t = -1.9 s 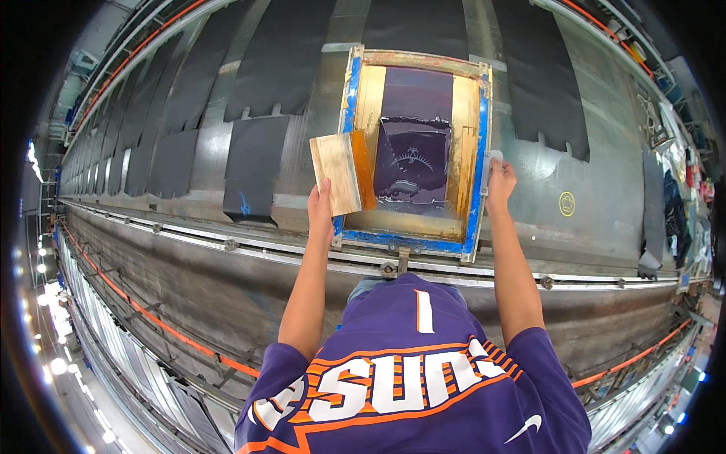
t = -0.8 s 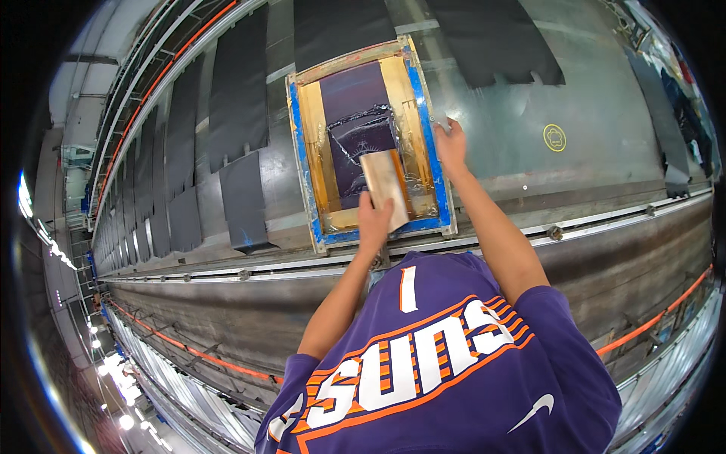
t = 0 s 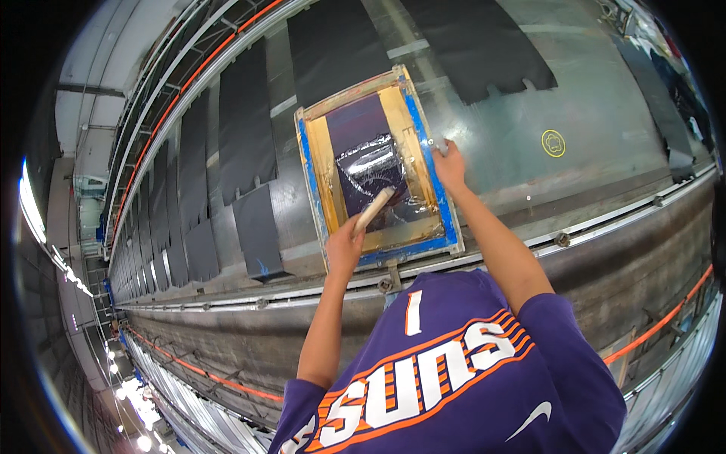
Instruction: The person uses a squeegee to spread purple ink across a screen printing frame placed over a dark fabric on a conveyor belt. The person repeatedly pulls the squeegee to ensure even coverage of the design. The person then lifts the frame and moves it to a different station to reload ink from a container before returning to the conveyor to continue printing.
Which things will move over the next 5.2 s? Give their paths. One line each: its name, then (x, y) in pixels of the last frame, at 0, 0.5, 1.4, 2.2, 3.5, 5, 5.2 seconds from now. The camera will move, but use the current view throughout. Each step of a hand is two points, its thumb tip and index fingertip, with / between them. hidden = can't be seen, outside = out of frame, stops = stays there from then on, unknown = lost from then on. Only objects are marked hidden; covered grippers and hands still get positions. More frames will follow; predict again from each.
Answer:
wooden squeegee with orange blade: (374, 210) (379, 239) (385, 224) (379, 193) (389, 227) (372, 164) (368, 152)
left hand: (367, 230)/(361, 215) (359, 253)/(374, 236) (368, 213)/(384, 211) (377, 217)/(369, 203) (371, 233)/(380, 220) (356, 187)/(358, 169) (352, 168)/(352, 152)
right hand: (434, 147)/(445, 139) (433, 150)/(444, 141) (432, 148)/(443, 139) (431, 142)/(437, 129) (433, 143)/(442, 125) (403, 172)/(391, 157) (396, 153)/(385, 139)

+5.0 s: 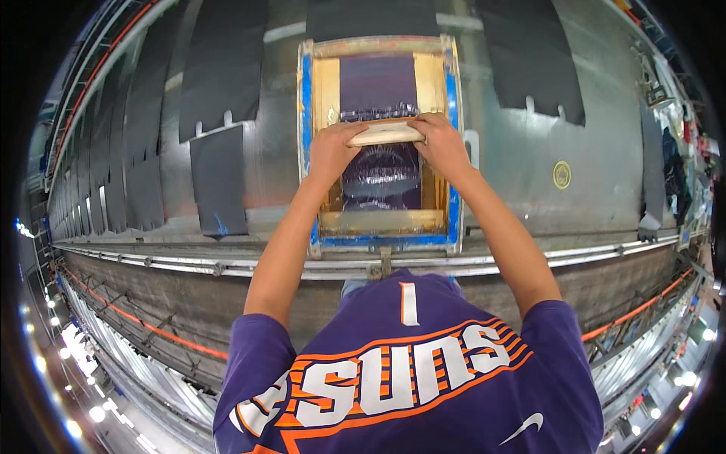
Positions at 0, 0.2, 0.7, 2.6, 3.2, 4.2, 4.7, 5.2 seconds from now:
wooden squeegee with orange blade: (386, 134) (384, 118) (386, 204) (230, 204) (230, 209) (224, 164) (226, 207) (165, 231)
screen printing frame with blue tape: (381, 143) (381, 143) (381, 143) (381, 143) (381, 143) (381, 143) (240, 153) (164, 178)
left hand: (358, 154)/(366, 135) (358, 130)/(364, 112) (357, 214)/(367, 194) (216, 216)/(219, 199) (216, 215)/(221, 201) (210, 177)/(213, 164) (218, 224)/(216, 204) (161, 243)/(159, 229)
right hand: (419, 153)/(412, 133) (417, 130)/(410, 109) (426, 207)/(426, 183) (270, 150)/(278, 136) (255, 217)/(243, 198) (279, 158)/(291, 143) (275, 131)/(281, 126) (188, 162)/(192, 158)

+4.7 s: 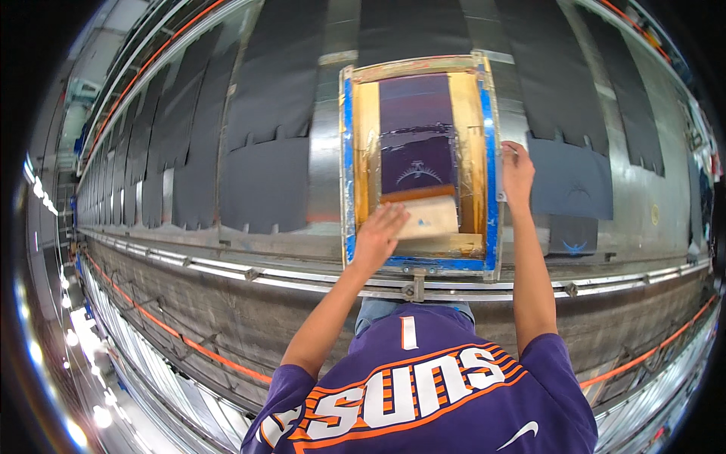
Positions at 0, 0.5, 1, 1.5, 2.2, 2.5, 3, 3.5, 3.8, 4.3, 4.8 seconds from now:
wooden squeegee with orange blade: (417, 216) (294, 233) (275, 252) (275, 159) (279, 173) (276, 217) (276, 194) (213, 231) (203, 235) (194, 186) (201, 215)
screen printing frame with blue tape: (419, 162) (289, 169) (280, 175) (269, 172) (269, 172) (269, 172) (279, 172) (208, 181) (200, 182) stops
left hand: (393, 235)/(408, 210) (278, 249)/(283, 229) (258, 256)/(267, 242) (260, 169)/(266, 157) (261, 179)/(268, 167) (258, 217)/(267, 205) (260, 210)/(265, 191) (204, 243)/(205, 226) (193, 245)/(195, 232) (190, 195)/(194, 184) (193, 216)/(196, 207)
right hand: (505, 147)/(504, 145) (367, 152)/(369, 149) (352, 157)/(355, 153) (292, 169)/(292, 150) (304, 184)/(297, 166) (299, 224)/(303, 203) (340, 153)/(345, 149) (251, 165)/(253, 161) (231, 170)/(235, 166) (198, 183)/(203, 164) (212, 217)/(209, 205)

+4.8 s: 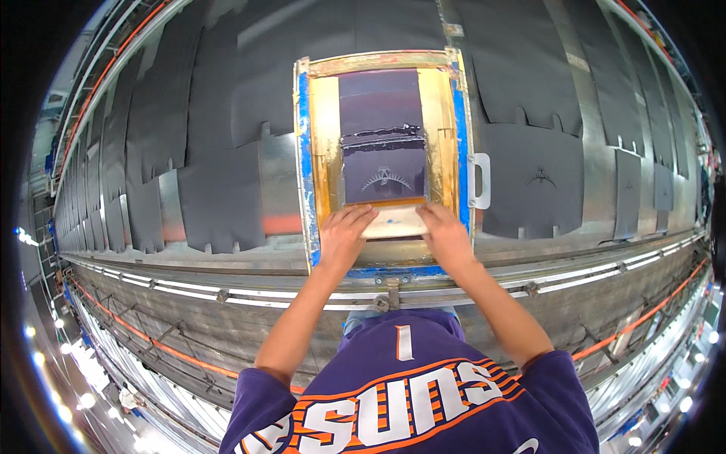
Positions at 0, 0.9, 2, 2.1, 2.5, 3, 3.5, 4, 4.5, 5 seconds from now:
wooden squeegee with orange blade: (390, 220) (380, 150) (240, 267) (240, 264) (223, 176) (226, 200) (237, 235) (233, 208) (173, 252) (163, 262)
screen printing frame with blue tape: (385, 163) (385, 163) (230, 186) (234, 186) (231, 188) (231, 188) (231, 188) (242, 185) (161, 200) (161, 201)
left hand: (355, 224)/(373, 208) (355, 163)/(365, 148) (226, 277)/(230, 260) (226, 273)/(230, 256) (210, 185)/(218, 173) (212, 208)/(218, 195) (219, 234)/(226, 221) (221, 226)/(221, 205) (171, 269)/(167, 250) (154, 268)/(154, 258)
right hand: (427, 223)/(419, 203) (473, 154)/(481, 142) (293, 164)/(299, 160) (295, 164)/(301, 160) (241, 181)/(237, 160) (251, 207)/(240, 192) (263, 240)/(256, 222) (296, 159)/(300, 153) (185, 189)/(189, 183) (176, 195)/(180, 190)

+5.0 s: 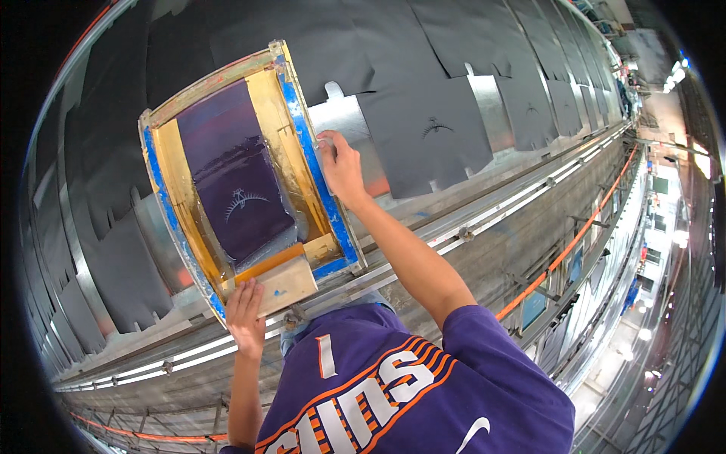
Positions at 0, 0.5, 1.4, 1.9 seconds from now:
wooden squeegee with orange blade: (276, 283) (231, 169) (263, 238) (231, 183)
left hand: (253, 306)/(258, 284) (209, 198)/(217, 174) (236, 255)/(245, 234) (217, 207)/(217, 184)
right hand: (323, 144)/(323, 138) (267, 170)/(259, 151) (305, 235)/(288, 217) (321, 135)/(324, 129)

